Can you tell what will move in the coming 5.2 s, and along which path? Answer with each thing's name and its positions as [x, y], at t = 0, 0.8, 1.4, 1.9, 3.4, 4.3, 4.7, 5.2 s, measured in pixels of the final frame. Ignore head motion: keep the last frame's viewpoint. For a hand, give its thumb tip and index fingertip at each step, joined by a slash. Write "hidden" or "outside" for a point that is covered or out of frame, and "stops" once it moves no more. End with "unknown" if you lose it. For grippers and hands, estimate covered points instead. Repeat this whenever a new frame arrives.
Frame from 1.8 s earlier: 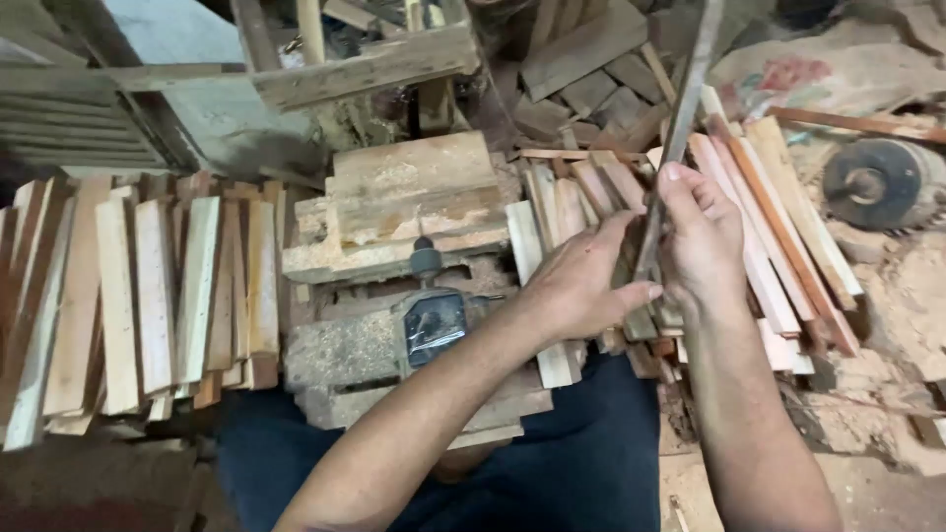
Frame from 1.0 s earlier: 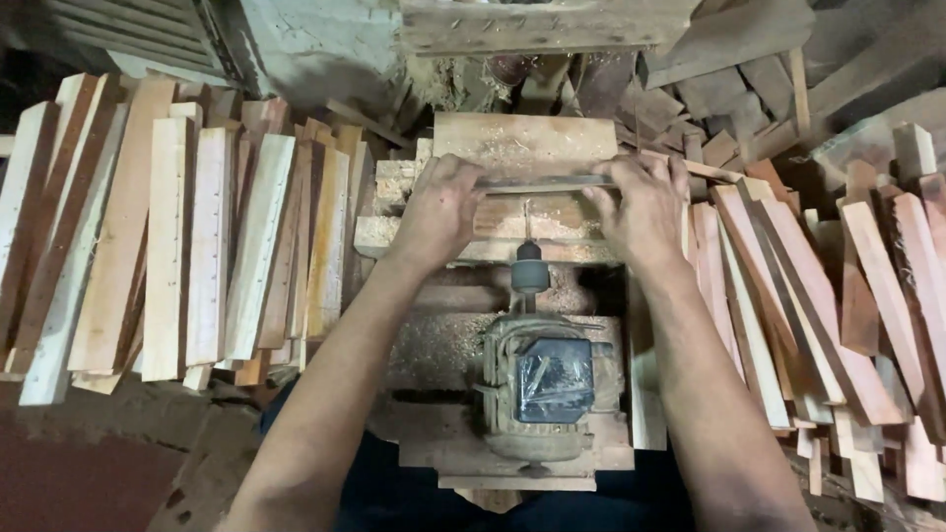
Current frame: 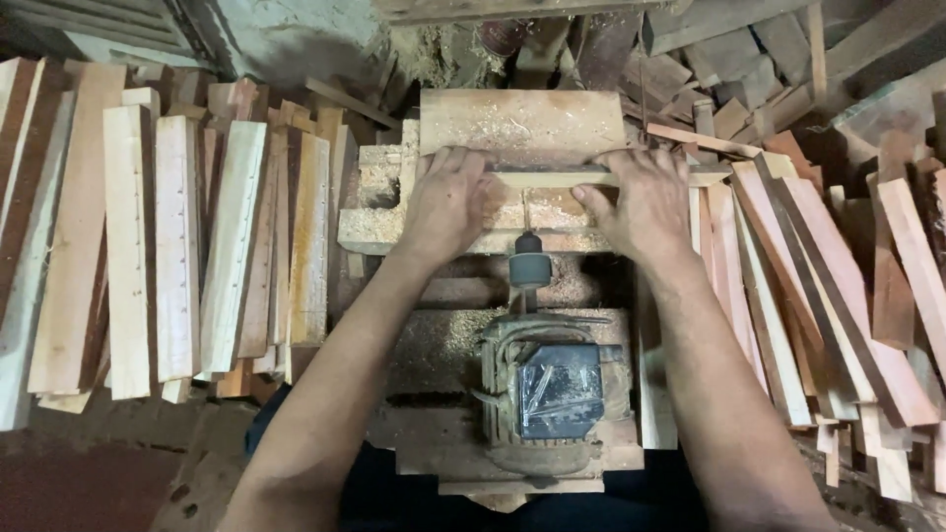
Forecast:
yellowish wooden slat with dark edge: [585, 176] [599, 180] [594, 181] [594, 181] [604, 183] [605, 187] [605, 188] [590, 180]
right hand: [577, 196]/[595, 166] [569, 187]/[595, 173] [565, 194]/[594, 173] [568, 196]/[598, 171] [572, 191]/[603, 181] [572, 197]/[603, 187] [573, 198]/[605, 187] [562, 186]/[585, 171]

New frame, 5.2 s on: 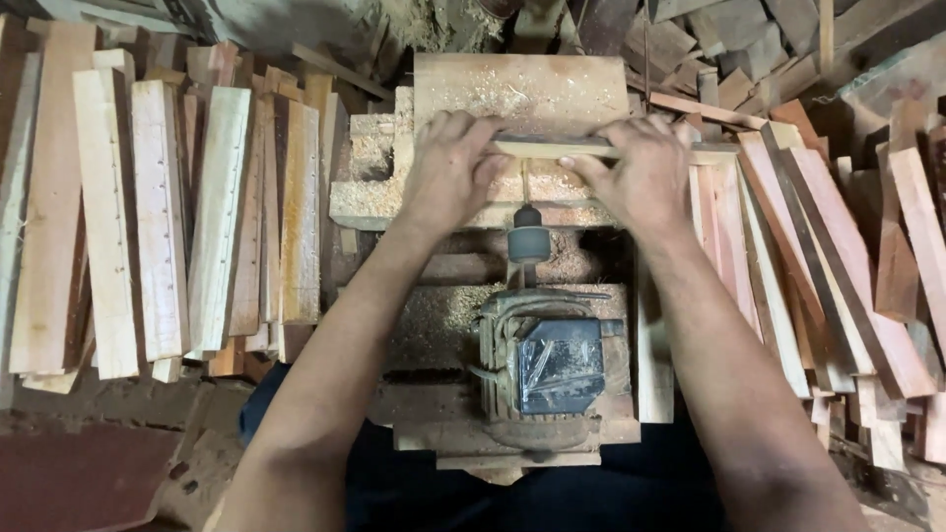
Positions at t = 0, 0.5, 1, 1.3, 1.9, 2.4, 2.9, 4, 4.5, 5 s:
yellowish wooden slat with dark edge: [591, 149] [583, 152] [584, 154] [583, 154] [562, 145] [560, 150] [560, 152] [539, 151] [538, 151] [518, 142]
left hand: [500, 160]/[505, 131] [488, 165]/[481, 142] [492, 164]/[485, 146] [492, 166]/[483, 148] [482, 165]/[482, 138] [495, 161]/[482, 145] [497, 159]/[480, 149] [490, 164]/[480, 141] [489, 163]/[477, 146] [478, 180]/[458, 127]
right hand: [562, 155]/[586, 139] [551, 164]/[579, 145] [553, 163]/[582, 150] [552, 164]/[583, 150] [561, 159]/[593, 136] [563, 159]/[594, 146] [571, 158]/[597, 149] [559, 154]/[593, 145] [562, 155]/[595, 147] [573, 160]/[602, 124]

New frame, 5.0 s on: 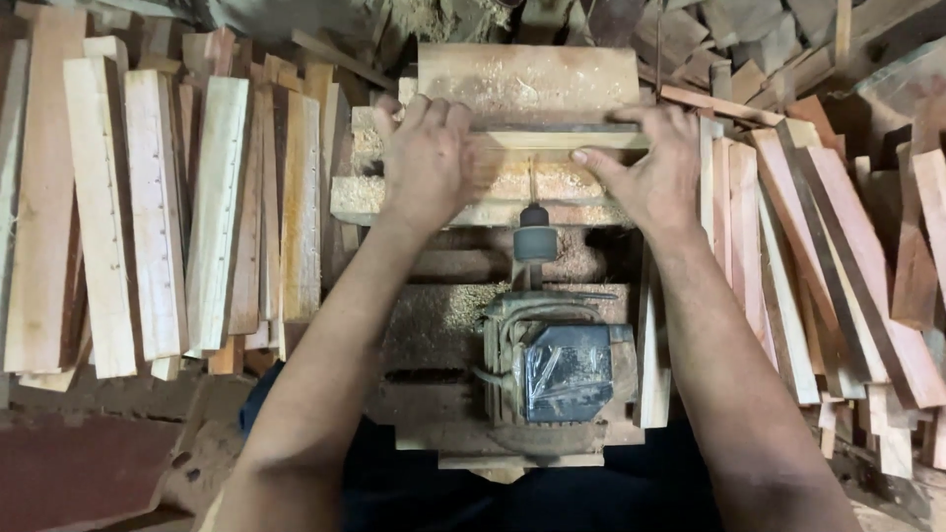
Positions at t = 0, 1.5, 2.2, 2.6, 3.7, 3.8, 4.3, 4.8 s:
yellowish wooden slat with dark edge: [525, 139] [508, 139] [501, 146] [501, 148] [500, 156] [501, 159] [487, 134] [287, 153]
left hand: [483, 177]/[463, 123] [476, 155]/[472, 128] [498, 154]/[493, 142] [498, 155]/[494, 140] [497, 164]/[493, 151] [500, 165]/[497, 152] [431, 152]/[415, 118] [275, 276]/[197, 247]
right hand: [581, 158]/[612, 121] [581, 149]/[616, 115] [582, 154]/[613, 132] [585, 156]/[614, 138] [584, 164]/[611, 147] [585, 169]/[610, 150] [584, 146]/[606, 118] [319, 177]/[352, 172]

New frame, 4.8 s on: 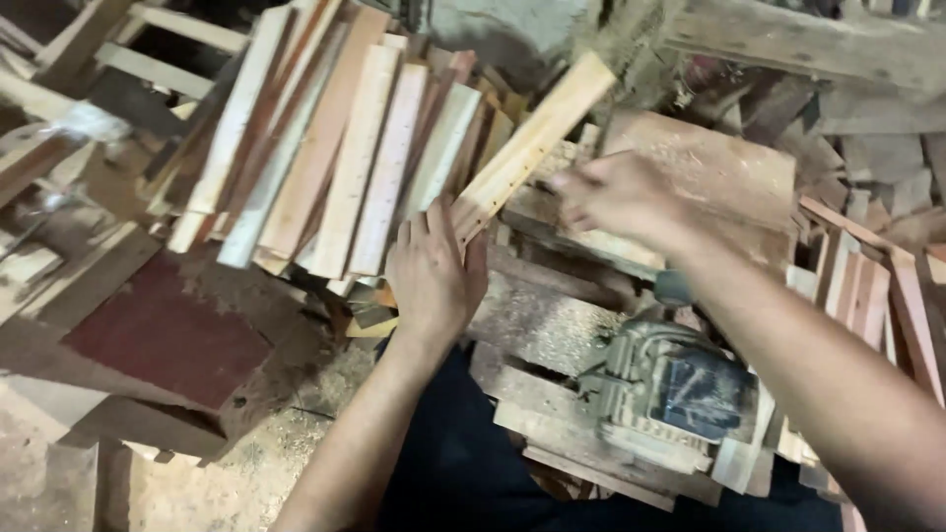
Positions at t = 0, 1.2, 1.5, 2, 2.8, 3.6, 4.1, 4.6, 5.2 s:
yellowish wooden slat with dark edge: [525, 154] [314, 137] stops
pale whitish wooden slat: [766, 387] [766, 387] [766, 387] [771, 379] [937, 271] [741, 217] [745, 221] [744, 224] [737, 225]
left hand: [484, 240]/[448, 200] [574, 195]/[569, 162] [806, 331]/[822, 287] [805, 390]/[794, 365] [784, 306]/[778, 297] [645, 206]/[660, 183] [640, 210]/[654, 191] [644, 213]/[653, 195] [640, 207]/[654, 199]
right hand: [557, 177]/[565, 182] [577, 178]/[562, 167] [820, 311]/[818, 304] [783, 366]/[788, 371] outside [718, 227]/[759, 209] [726, 218]/[767, 217] [725, 220]/[765, 221] [719, 225]/[755, 222]

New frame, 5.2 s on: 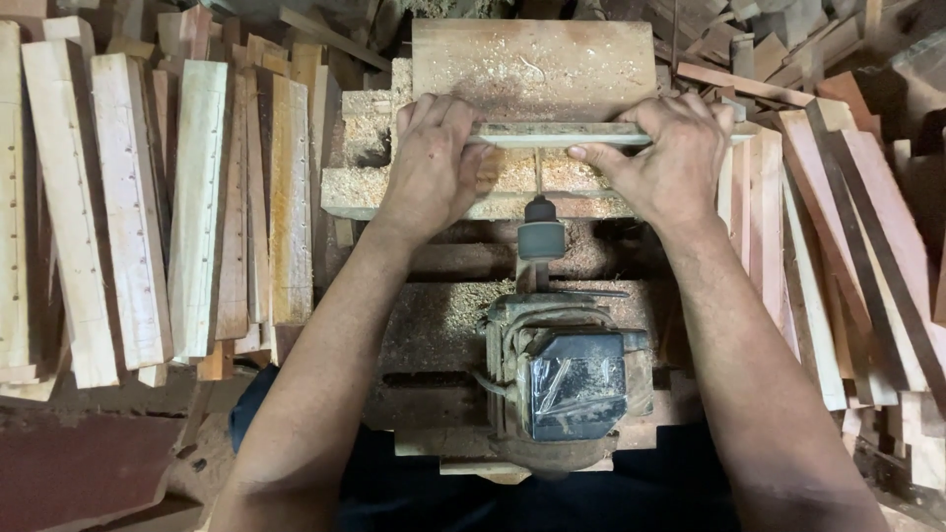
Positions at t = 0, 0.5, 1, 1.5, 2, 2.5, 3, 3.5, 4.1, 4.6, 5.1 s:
pale whitish wooden slat: [591, 134] [591, 139] [590, 142] [570, 126] [565, 132] [564, 135] [551, 125] [548, 132] [545, 139] [534, 127] [527, 133]
left hand: [473, 149]/[483, 134] [484, 151]/[483, 139] [480, 155]/[481, 143] [473, 158]/[475, 115] [509, 137]/[479, 125] [504, 140]/[475, 130] [485, 168]/[464, 115] [504, 125]/[478, 127] [498, 140]/[473, 125] [485, 154]/[484, 128] [497, 141]/[481, 127]
right hand: [568, 143]/[608, 125] [570, 149]/[612, 126] [571, 153]/[614, 135] [579, 146]/[623, 104] [582, 139]/[624, 119] [585, 141]/[625, 128] [590, 132]/[635, 95] [574, 145]/[613, 119] [575, 149]/[614, 122] [578, 147]/[618, 120] [578, 143]/[609, 118]

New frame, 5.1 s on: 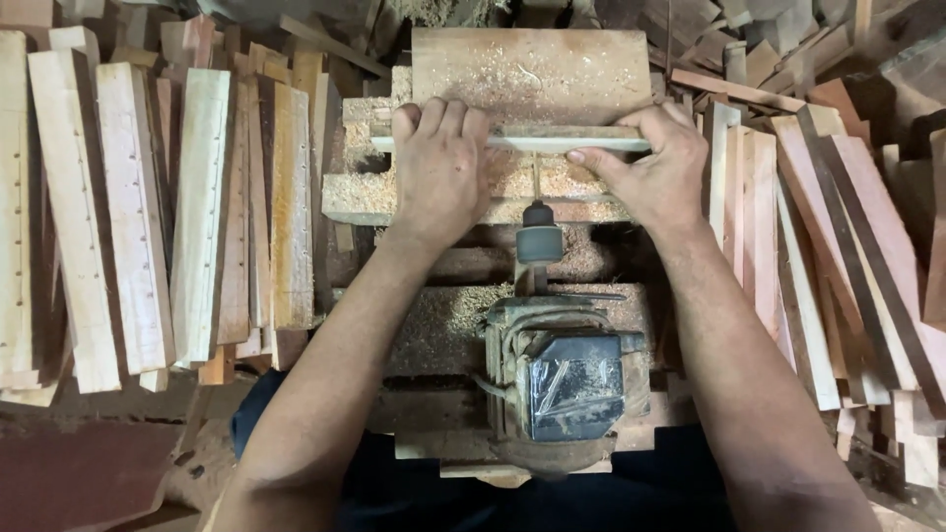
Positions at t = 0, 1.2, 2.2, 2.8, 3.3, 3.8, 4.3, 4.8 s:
pale whitish wooden slat: [523, 140] [497, 141] [472, 131] [469, 142] [467, 149] [469, 153] [473, 123] [344, 152]
left hand: [495, 149]/[479, 135] [494, 146]/[483, 138] [455, 162]/[472, 130] [494, 147]/[478, 136] [511, 153]/[475, 145] [499, 150]/[481, 150] [433, 156]/[401, 101] [324, 288]/[258, 241]
right hand: [574, 150]/[604, 126] [564, 150]/[590, 134] [570, 145]/[585, 114] [571, 154]/[588, 133] [570, 158]/[584, 137] [572, 160]/[586, 152] [579, 145]/[601, 120] [361, 143]/[395, 147]

